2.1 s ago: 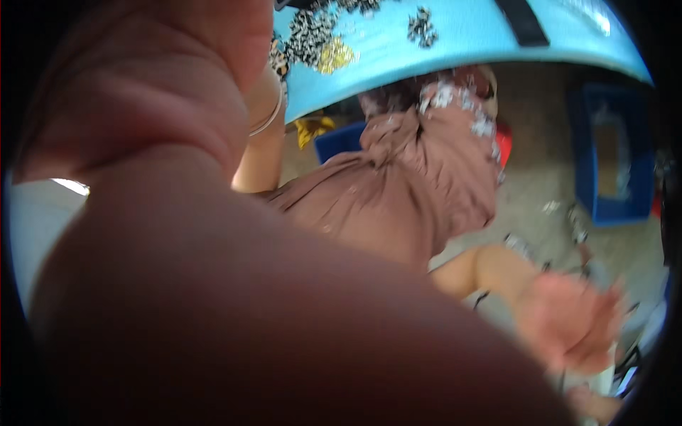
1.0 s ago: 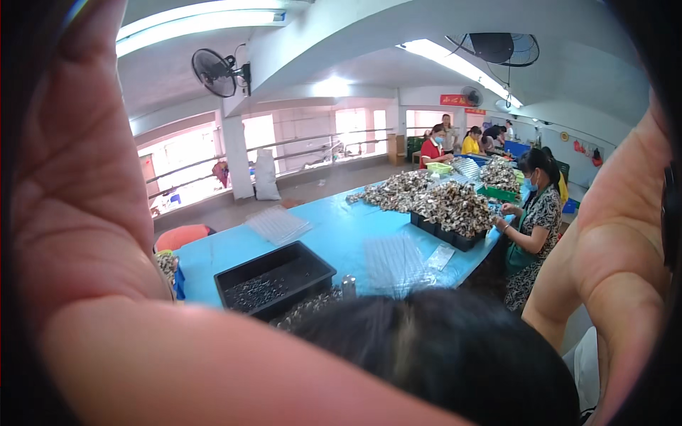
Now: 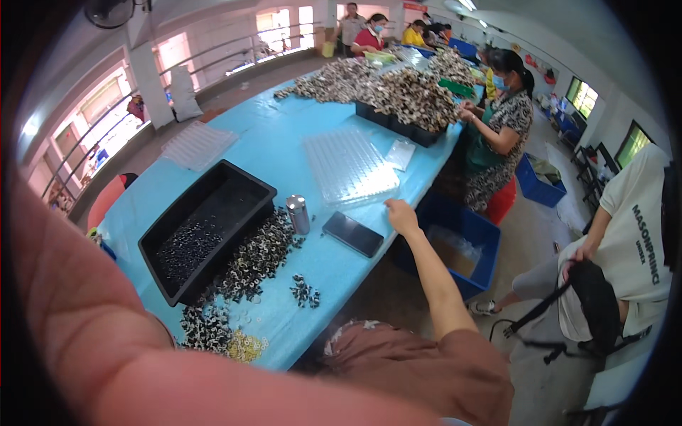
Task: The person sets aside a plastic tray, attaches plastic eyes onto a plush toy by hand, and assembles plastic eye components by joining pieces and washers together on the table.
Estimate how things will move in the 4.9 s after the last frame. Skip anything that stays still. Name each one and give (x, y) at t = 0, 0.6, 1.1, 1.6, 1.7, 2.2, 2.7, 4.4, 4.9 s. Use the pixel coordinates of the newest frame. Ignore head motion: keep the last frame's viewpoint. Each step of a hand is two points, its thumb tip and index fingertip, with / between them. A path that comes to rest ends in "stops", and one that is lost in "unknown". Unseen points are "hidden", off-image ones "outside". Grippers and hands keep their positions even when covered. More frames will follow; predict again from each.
stack of clear plastic trays: (347, 166) (350, 158) (343, 158) (352, 151) (356, 150) (351, 145) (317, 100) (510, 217) (324, 324)
left hand: (209, 346)/(71, 306) (341, 283)/(324, 254) (333, 168)/(303, 167) (342, 186)/(327, 186) (348, 184)/(333, 185) (350, 172)/(338, 176) (335, 142)/(320, 140) (372, 353)/(381, 340) (332, 398)/(333, 356)
right hand: (392, 208)/(388, 203) (370, 172)/(372, 182) (379, 177)/(372, 176) (377, 172)/(374, 185) (380, 172)/(379, 188) (372, 163)/(365, 179) (348, 141)/(335, 142) (495, 247)/(497, 241) (408, 271)/(380, 262)

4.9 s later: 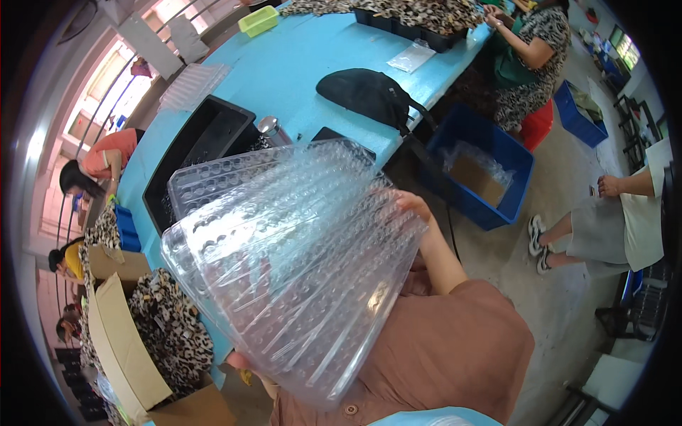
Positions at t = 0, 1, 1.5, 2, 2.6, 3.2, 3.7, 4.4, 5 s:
stack of clear plastic trays: (293, 266) (307, 56) (273, 77) stops
leopard-print plush toy: hidden hidden hidden hidden hidden hidden (201, 336) (264, 261) (282, 267)
black plastic toy eye: hidden hidden hidden hidden hidden hidden (294, 213) (242, 219) (255, 232)
left hand: (286, 351)/(292, 304) (366, 272)/(368, 250) (332, 279)/(335, 280) (276, 285)/(272, 281) (230, 277)/(220, 275) (201, 309)/(193, 311) (204, 320)/(194, 329) (263, 267)/(267, 256) (271, 277)/(267, 264)
right hand: (403, 200)/(373, 189) (329, 50)/(334, 48) (334, 61)/(344, 45) (303, 215)/(297, 191) (293, 217)/(290, 214) (297, 217)/(291, 206) (296, 214)/(291, 208) (243, 219)/(239, 214) (252, 229)/(252, 230)

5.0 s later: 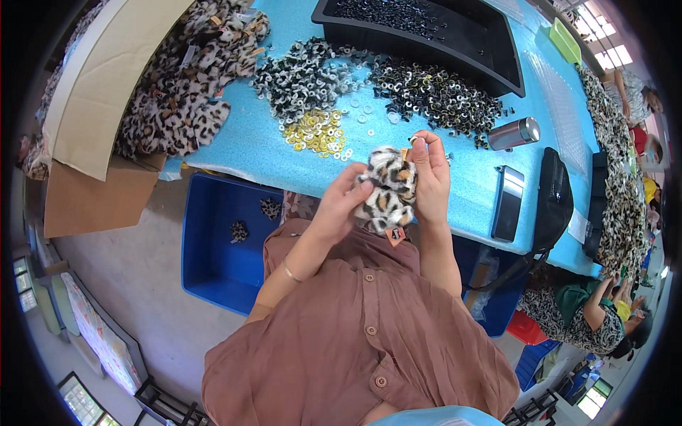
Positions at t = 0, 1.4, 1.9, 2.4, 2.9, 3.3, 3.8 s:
leopard-print plush toy: (386, 192) (351, 171) (372, 191) (360, 204) (358, 196) (361, 205) (362, 237)
black plastic toy eye: (413, 140) hidden (391, 110) (398, 177) (378, 201) (374, 208) hidden
left hand: (366, 182)/(372, 165) (372, 187)/(365, 159) (375, 169)/(382, 170) (364, 192)/(368, 180) (365, 189)/(359, 178) (366, 203)/(363, 191) (360, 244)/(368, 226)
right hand: (419, 137)/(413, 133) (366, 159)/(378, 146) (385, 119)/(388, 115) (390, 183)/(398, 172) (379, 210)/(383, 196) (375, 217)/(382, 202) (377, 242)/(376, 219)

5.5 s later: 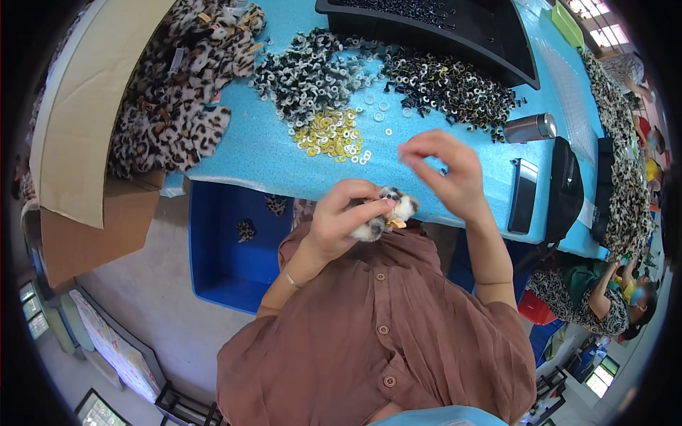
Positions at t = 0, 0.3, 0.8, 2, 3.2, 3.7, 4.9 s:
leopard-print plush toy: (384, 212) (386, 225) (396, 218) (355, 200) (355, 224) (357, 211) (382, 206)
black plastic toy eye: hidden hidden hidden hidden (463, 155) (462, 156) (414, 161)
small translucent plastic washer: (402, 152) (390, 201) hidden hidden hidden hidden hidden
left hand: (382, 221)/(392, 203) (388, 227)/(399, 212) (388, 216)/(384, 202) (355, 189)/(342, 172) (344, 199)/(360, 200) (347, 200)/(357, 187) (368, 190)/(377, 178)
right hand: (409, 160)/(404, 147) (399, 202)/(390, 193) (411, 222)/(402, 197) (384, 192)/(370, 177) (482, 163)/(475, 152) (470, 169)/(468, 157) (404, 171)/(412, 156)

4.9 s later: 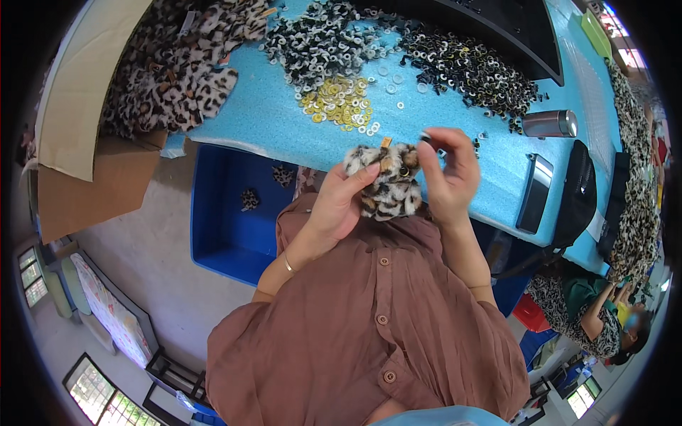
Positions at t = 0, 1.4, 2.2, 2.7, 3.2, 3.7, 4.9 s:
leopard-print plush toy: (387, 181) (386, 210) (379, 187) (391, 202) (391, 204) (401, 204) (398, 218)
small translucent plastic washer: hidden hidden (420, 87) (390, 172) (391, 183) (399, 187) hidden
left hand: (373, 163)/(384, 152) (375, 212)/(382, 202) (363, 190)/(368, 182) (379, 199)/(384, 194) (382, 199)/(384, 195) (393, 201)/(386, 197) (382, 208)/(379, 198)
right hand: (413, 147)/(423, 132) (401, 207)/(396, 202) (423, 89)/(423, 81) (399, 177)/(390, 162) (414, 189)/(395, 174) (399, 205)/(397, 182) (418, 205)/(421, 200)

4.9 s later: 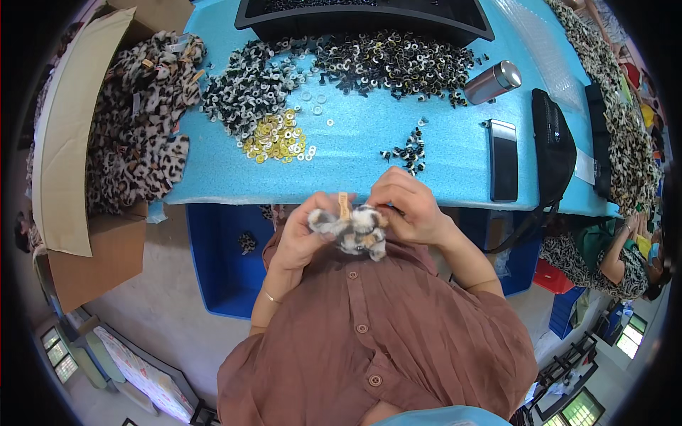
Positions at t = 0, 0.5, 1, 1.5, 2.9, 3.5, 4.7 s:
leopard-print plush toy: (354, 229) (328, 205) (324, 192) (339, 188) (349, 207) (346, 212) (338, 197)
black plastic toy eye: hidden (413, 141) (404, 140) (378, 114) (331, 141) stops
left hand: (334, 225)/(331, 216) (312, 201)/(312, 180) (307, 189)/(302, 166) (321, 182)/(320, 159) (333, 189)/(348, 175) (320, 187)/(340, 174) (323, 178)/(335, 164)
right hand: (373, 211)/(371, 206) (426, 137)/(418, 129) (408, 138)/(405, 130) (374, 125)/(375, 114) (332, 143)/(337, 131) (325, 151)/(327, 144) (327, 143)/(333, 134)

